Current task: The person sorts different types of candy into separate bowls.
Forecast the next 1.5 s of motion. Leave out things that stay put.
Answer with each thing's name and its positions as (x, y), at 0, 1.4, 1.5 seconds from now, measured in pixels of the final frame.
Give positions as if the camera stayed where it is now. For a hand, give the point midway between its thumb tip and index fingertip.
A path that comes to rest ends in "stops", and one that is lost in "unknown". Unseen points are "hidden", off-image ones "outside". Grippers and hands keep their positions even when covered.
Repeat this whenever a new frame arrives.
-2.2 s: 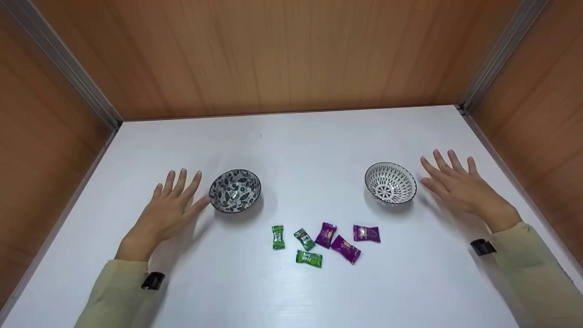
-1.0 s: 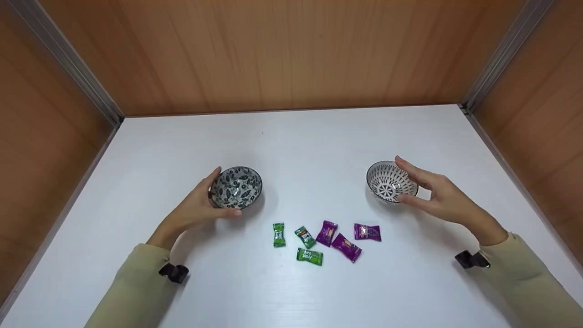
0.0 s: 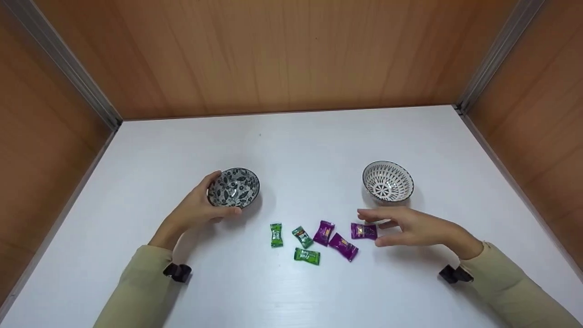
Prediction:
right hand: (364, 228) (354, 235) (355, 236)

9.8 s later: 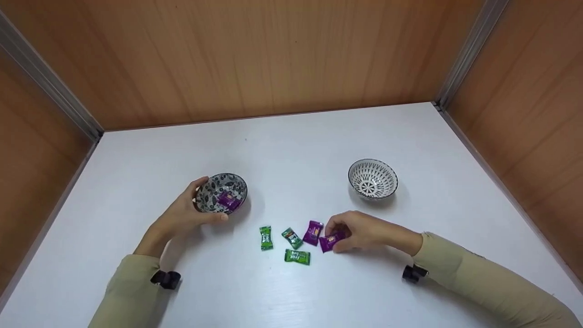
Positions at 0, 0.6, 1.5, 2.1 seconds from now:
purple wrapped candy: (331, 241) (331, 239) (322, 219) (300, 210)
right hand: (327, 246) (326, 242) (315, 220) (292, 208)

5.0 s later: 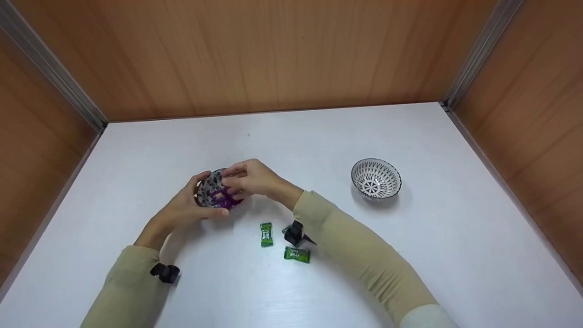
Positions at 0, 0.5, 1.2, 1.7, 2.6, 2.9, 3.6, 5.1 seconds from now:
purple wrapped candy: (312, 235) (312, 235) (312, 235) (312, 235) (314, 234) (314, 235) (309, 237) (270, 211)
right hand: (218, 180) (226, 181) (282, 206) (309, 232) (311, 237) (310, 237) (307, 237) (269, 212)

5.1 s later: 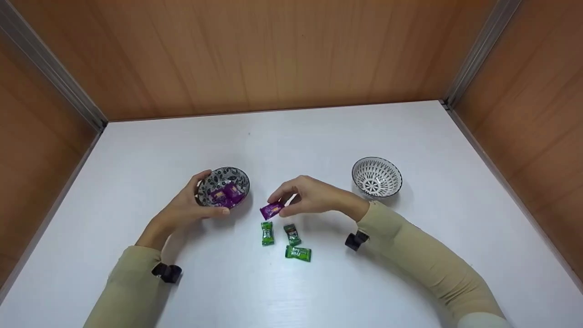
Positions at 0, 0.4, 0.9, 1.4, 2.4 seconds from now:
purple wrapped candy: (271, 210) (258, 198) (238, 193) (227, 194) (229, 196)
right hand: (270, 211) (256, 200) (235, 194) (223, 193) (223, 185)

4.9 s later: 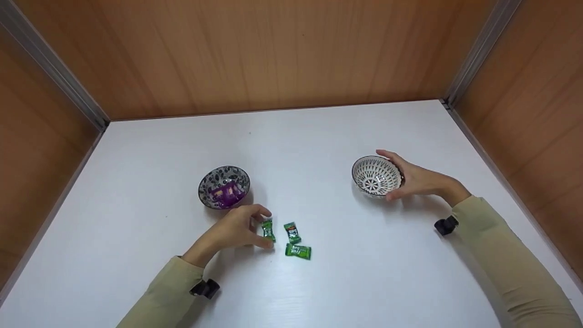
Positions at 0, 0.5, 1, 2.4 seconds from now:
green wrapped candy: (268, 231) (268, 233) (268, 232) (305, 212)
left hand: (268, 233) (267, 236) (268, 237) (307, 209)

